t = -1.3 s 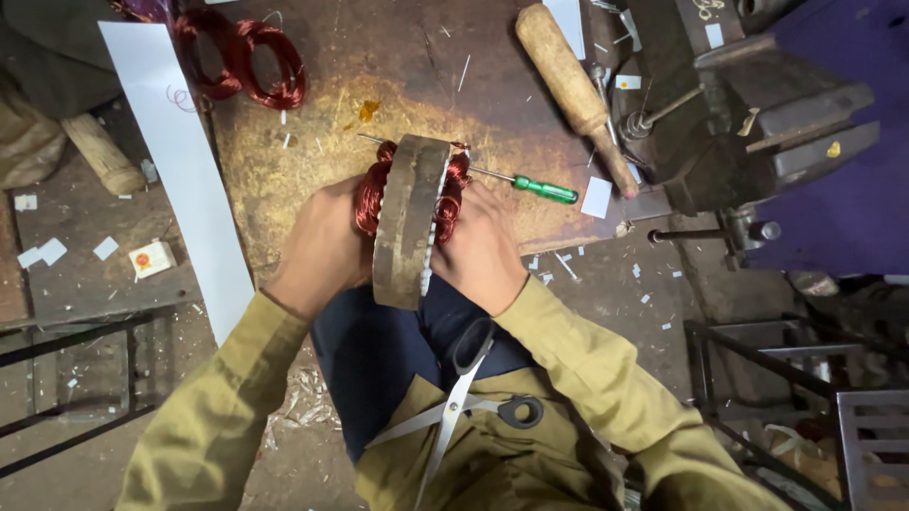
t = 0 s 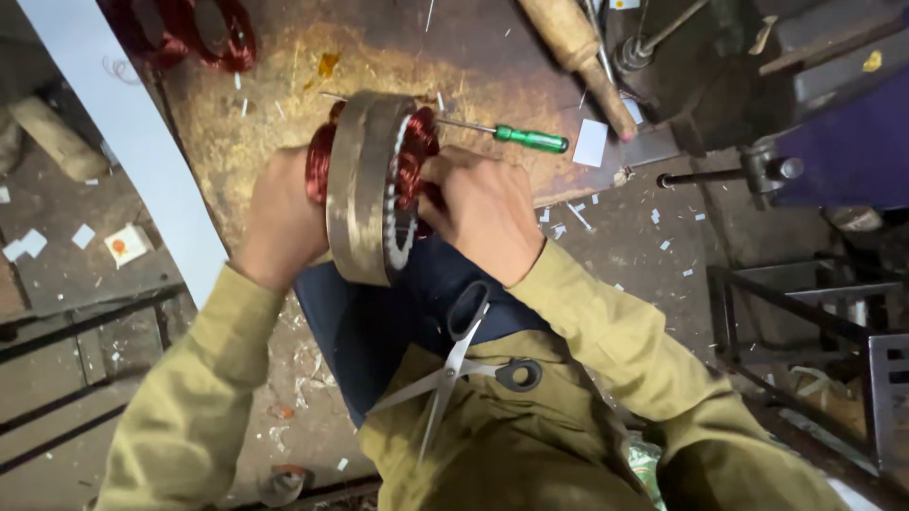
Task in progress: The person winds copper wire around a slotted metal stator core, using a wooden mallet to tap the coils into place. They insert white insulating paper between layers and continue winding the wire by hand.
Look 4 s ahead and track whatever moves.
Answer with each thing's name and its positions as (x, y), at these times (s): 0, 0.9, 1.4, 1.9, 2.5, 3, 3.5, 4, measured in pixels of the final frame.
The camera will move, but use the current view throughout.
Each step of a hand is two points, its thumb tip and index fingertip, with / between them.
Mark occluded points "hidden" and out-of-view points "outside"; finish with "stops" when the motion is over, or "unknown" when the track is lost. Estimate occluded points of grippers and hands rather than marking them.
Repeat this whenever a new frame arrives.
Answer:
slotted metal stator core with copper windings: (372, 186) (369, 186) (369, 186) (370, 196) (377, 193) (363, 204) (364, 186) (374, 198)
left hand: (355, 177)/(346, 180) (348, 186)/(334, 173) (376, 201)/(359, 164) (368, 197)/(356, 174) (362, 194)/(350, 171) (341, 203)/(315, 155) (346, 191)/(337, 169) (365, 210)/(358, 154)
right hand: (421, 197)/(424, 179) (429, 208)/(426, 184) (399, 209)/(410, 192) (420, 208)/(421, 199) (416, 202)/(420, 181) (424, 212)/(429, 182) (410, 200)/(422, 183) (395, 202)/(393, 172)

